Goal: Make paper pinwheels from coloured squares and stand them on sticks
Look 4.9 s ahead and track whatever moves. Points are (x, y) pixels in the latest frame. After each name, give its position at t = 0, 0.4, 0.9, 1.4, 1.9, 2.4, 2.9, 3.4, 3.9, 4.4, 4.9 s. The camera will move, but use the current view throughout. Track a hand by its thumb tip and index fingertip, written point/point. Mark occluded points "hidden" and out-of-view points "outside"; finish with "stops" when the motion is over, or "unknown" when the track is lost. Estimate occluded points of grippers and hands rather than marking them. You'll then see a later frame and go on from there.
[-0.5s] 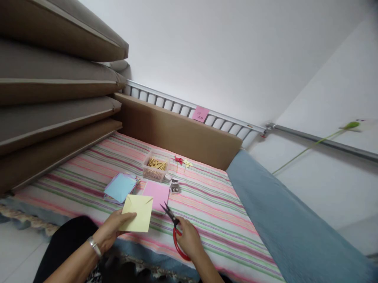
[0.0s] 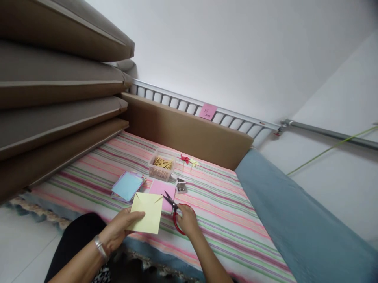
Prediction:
yellow paper square: (146, 213) (159, 218) (168, 233) (183, 193) (168, 187) (162, 184) (160, 186) (162, 187) (161, 187) (160, 187) (160, 192)
red-handled scissors: (175, 208) (179, 199) stops
left hand: (147, 212)/(150, 208) (161, 218)/(164, 214) (167, 234)/(169, 232) (158, 194)/(162, 198) (167, 184)/(171, 184) (161, 182)/(164, 181) (161, 184)/(163, 184) (161, 186)/(165, 187) (161, 185)/(164, 187) (161, 187)/(162, 187) (161, 190)/(165, 187)
right hand: (178, 215)/(176, 205) (181, 207)/(175, 204) (175, 225)/(176, 206) (189, 198)/(185, 196) (174, 202)/(167, 194) (163, 197)/(160, 193) (161, 196)/(158, 194) (162, 195)/(162, 194) (163, 193)/(162, 193) (162, 193)/(160, 193) (162, 193)/(167, 180)

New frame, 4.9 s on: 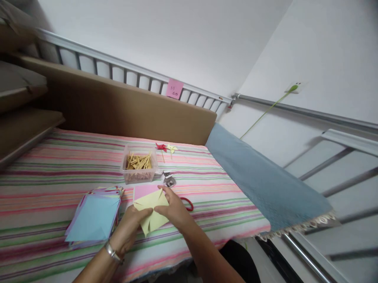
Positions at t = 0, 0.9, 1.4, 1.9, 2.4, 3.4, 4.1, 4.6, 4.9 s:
yellow paper square: (153, 209) (145, 201) (145, 200) (149, 202) (148, 200) (152, 205) (144, 200) stops
left hand: (156, 208)/(157, 198) (146, 198)/(148, 193) (146, 199)/(149, 194) (150, 202)/(151, 198) (151, 201)/(154, 198) (154, 205)/(155, 198) (147, 199)/(147, 197) (147, 200)/(148, 198) (146, 201)/(145, 203)
right hand: (157, 209)/(157, 187) (148, 223)/(146, 209) (148, 218)/(144, 219) (154, 207)/(152, 209) (156, 204)/(155, 207) (155, 205)/(155, 190) (161, 204)/(163, 188) (161, 216)/(154, 214) (158, 215)/(153, 215)

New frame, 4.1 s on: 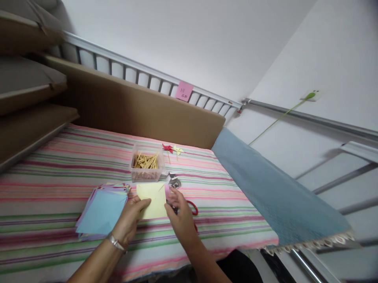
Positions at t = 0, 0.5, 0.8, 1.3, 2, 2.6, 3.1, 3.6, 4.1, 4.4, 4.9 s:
yellow paper square: (152, 200) (152, 201) (153, 201) (155, 203) (156, 204) (163, 218) (167, 212) (162, 206) (155, 204) stops
left hand: (154, 199)/(154, 197) (154, 200)/(156, 198) (154, 200)/(152, 202) (159, 207)/(159, 203) (160, 208)/(160, 205) (161, 221)/(162, 224) (162, 211)/(160, 196) (163, 205)/(166, 204) (156, 201)/(156, 202) stops
right hand: (168, 205)/(171, 189) (168, 217)/(161, 214) (165, 216)/(160, 215) (161, 209)/(159, 210) (162, 208)/(160, 209) (168, 220)/(161, 194) (169, 212)/(167, 194) (164, 204)/(168, 189) (167, 205)/(171, 190) (169, 224)/(159, 208) (163, 216)/(159, 217)

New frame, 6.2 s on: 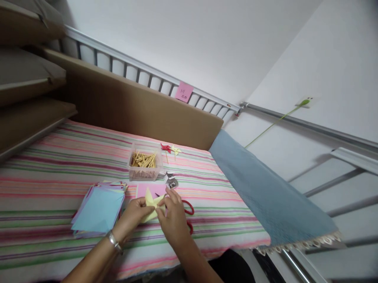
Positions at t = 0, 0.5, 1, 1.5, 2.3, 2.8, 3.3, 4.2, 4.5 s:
yellow paper square: (154, 204) (158, 214) (161, 208) (156, 207) (149, 201) (150, 202) (152, 205) stops
left hand: (157, 206)/(156, 205) (159, 216)/(156, 219) (160, 204)/(158, 196) (160, 203)/(164, 198) (152, 198)/(154, 195) (152, 200)/(154, 196) (156, 203)/(158, 201) (159, 207)/(163, 204) (159, 206)/(163, 204)
right hand: (161, 209)/(159, 205) (164, 217)/(157, 191) (166, 208)/(166, 186) (158, 205)/(163, 187) (164, 212)/(163, 196) (166, 219)/(157, 210) (161, 214)/(159, 213) (162, 209)/(160, 211) (162, 208)/(160, 209)

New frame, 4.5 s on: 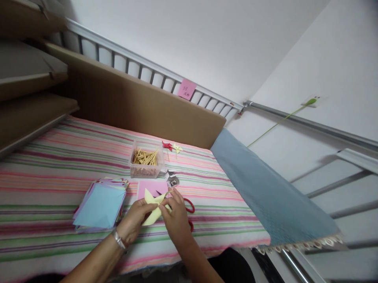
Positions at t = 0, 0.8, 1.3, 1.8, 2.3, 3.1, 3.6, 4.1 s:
yellow paper square: (155, 205) (159, 204) (159, 209) (148, 191) (138, 183) (145, 188) (148, 193) (147, 194)
small metal pin: hidden hidden hidden hidden hidden (175, 180) (153, 194) (152, 195)
left hand: (160, 203)/(164, 202) (159, 203)/(162, 202) (164, 208)/(163, 208) (148, 189)/(147, 190) (139, 183)/(139, 181) (145, 187)/(145, 189) (151, 191)/(151, 192) (153, 191)/(155, 189)
right hand: (163, 206)/(161, 207) (167, 200)/(167, 195) (162, 211)/(161, 211) (178, 189)/(175, 189) (173, 181)/(171, 183) (178, 180)/(175, 183) (157, 195)/(154, 197) (156, 196)/(152, 199)

